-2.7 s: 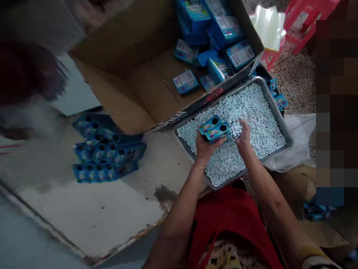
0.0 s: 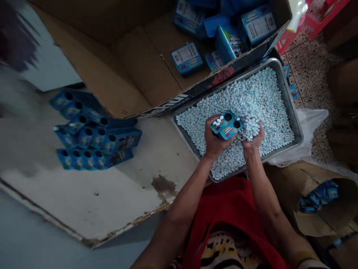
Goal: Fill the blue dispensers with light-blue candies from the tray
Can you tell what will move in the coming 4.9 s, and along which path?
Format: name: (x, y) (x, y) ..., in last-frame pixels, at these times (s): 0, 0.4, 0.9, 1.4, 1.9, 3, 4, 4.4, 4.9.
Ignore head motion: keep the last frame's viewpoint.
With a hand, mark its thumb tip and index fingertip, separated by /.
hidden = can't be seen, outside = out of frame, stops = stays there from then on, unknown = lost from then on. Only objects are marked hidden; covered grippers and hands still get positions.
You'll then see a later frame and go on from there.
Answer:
blue candy dispenser: (229, 130) (220, 136) (215, 139) (212, 144) (210, 140) (204, 139) (234, 144) (231, 144) (165, 154)
blue candy dispenser: (222, 122) (218, 127) (212, 130) (208, 133) (208, 131) (207, 123) stops
left hand: (236, 134)/(218, 119) (225, 141)/(218, 123) (218, 144)/(213, 127) (218, 148)/(206, 127) (214, 144)/(206, 126) (210, 139)/(192, 124) (239, 146)/(232, 134) (235, 146)/(231, 135) (170, 156)/(159, 152)
right hand: (259, 120)/(252, 120) (261, 115)/(243, 121) (245, 115)/(231, 116) (228, 112)/(233, 107) (242, 120)/(229, 128) (227, 141)/(232, 127) (279, 117)/(268, 128) (263, 117)/(259, 127) (251, 121)/(249, 126)

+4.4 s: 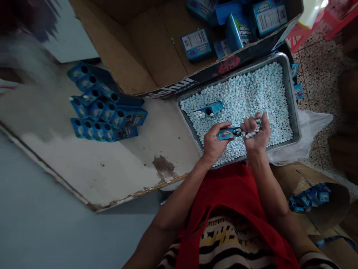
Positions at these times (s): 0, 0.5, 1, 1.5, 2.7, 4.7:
blue candy dispenser: (229, 134) (166, 136) stops
blue candy dispenser: (209, 110) (209, 110) (209, 110) (217, 117) (185, 118) hidden
blue candy dispenser: (196, 44) (196, 44) (196, 44) (196, 44) (196, 44) (150, 51)
blue candy dispenser: (228, 12) (228, 12) (228, 12) (228, 12) (228, 12) (177, 22)
left hand: (232, 136)/(229, 125) (171, 138)/(161, 133) (211, 115)/(209, 105) (217, 121)/(215, 112) (192, 120)/(182, 115) (136, 41)/(125, 28)
right hand: (262, 110)/(256, 119) (251, 114)/(249, 119) (252, 113)/(254, 119) (259, 89)/(246, 109) (234, 118)/(235, 119) (190, 45)/(184, 15)

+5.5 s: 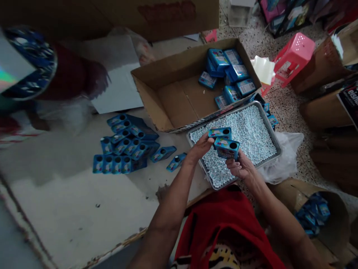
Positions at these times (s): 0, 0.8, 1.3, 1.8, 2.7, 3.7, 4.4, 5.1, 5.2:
blue candy dispenser: (220, 134) (207, 141) (228, 137) (223, 142) (215, 140) (219, 141) (215, 137) (210, 138) (211, 138)
blue candy dispenser: (227, 148) (211, 147) (230, 145) (224, 149) (214, 148) (219, 148) (220, 144) (215, 145) (215, 145)
left hand: (216, 139)/(216, 131) (219, 150)/(212, 146) (238, 151)/(226, 136) (228, 153)/(221, 139) (218, 155)/(213, 137) (223, 151)/(218, 138) (224, 148)/(212, 134) (213, 143)/(206, 137) (212, 141)/(208, 137)
right hand: (230, 150)/(230, 156) (240, 144)/(244, 137) (248, 139)/(244, 138) (250, 133)/(242, 136) (227, 129)/(223, 125) (244, 128)/(239, 131) (236, 143)/(236, 137) (236, 132)/(236, 133) (240, 133)/(239, 135)

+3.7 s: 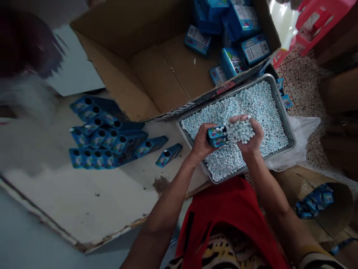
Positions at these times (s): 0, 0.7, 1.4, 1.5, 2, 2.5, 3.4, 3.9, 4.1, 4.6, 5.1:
blue candy dispenser: (217, 132) (213, 126) (207, 128) (208, 128) (226, 122) (233, 121) (173, 167) (161, 175) (158, 177) stops
blue candy dispenser: (219, 140) (219, 135) (213, 136) stops
left hand: (224, 144)/(216, 128) (224, 141)/(209, 123) (210, 135)/(202, 125) (209, 132)/(204, 126) (226, 132)/(228, 116) (238, 125)/(236, 113) (163, 182)/(149, 178) (167, 178)/(144, 182) (214, 145)/(202, 137) (220, 139)/(211, 131) (215, 139)/(207, 131)
right hand: (253, 117)/(245, 121) (239, 136)/(241, 126) (241, 120)/(241, 120) (246, 122)/(244, 124) (276, 102)/(261, 111) (281, 107)/(274, 114) (253, 119)/(254, 128) (224, 108)/(226, 121) (225, 109)/(226, 119) (228, 118)/(224, 131) (229, 131)/(212, 131)

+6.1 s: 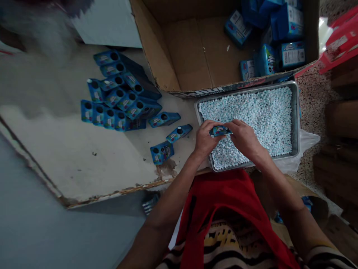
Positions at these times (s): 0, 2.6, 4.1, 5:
blue candy dispenser: (220, 131) (127, 160) stops
blue candy dispenser: (265, 61) hidden (232, 122) (226, 132)
blue candy dispenser: hidden hidden (260, 136) (225, 143)
left hand: (226, 133)/(223, 125) (165, 81)/(154, 71) (238, 128)/(227, 116) (231, 146)/(222, 134)

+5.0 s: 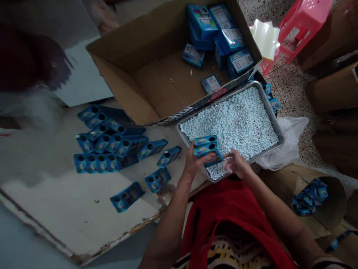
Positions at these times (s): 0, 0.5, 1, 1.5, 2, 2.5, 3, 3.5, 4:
blue candy dispenser: (205, 141) (203, 137) (224, 127) (217, 132) (214, 133) (195, 137) (196, 133) (211, 129) (207, 134)
blue candy dispenser: (208, 152) (212, 143) (227, 136) (219, 139) (216, 140) (199, 144) (203, 139) (217, 136) (211, 142)
left hand: (213, 153)/(204, 144) (213, 143)/(207, 138) (233, 141)/(223, 127) (226, 144)/(215, 128) (225, 143)/(215, 128) (208, 148)/(192, 136) (210, 142)/(194, 133) (225, 138)/(209, 127) (218, 147)/(204, 129)
right hand: (231, 147)/(227, 154) (239, 135)/(243, 127) (247, 128)/(243, 126) (247, 123)/(238, 124) (234, 127)/(221, 131) (212, 115)/(213, 111) (236, 118)/(236, 113) (242, 124)/(239, 126) (231, 118)/(224, 126)

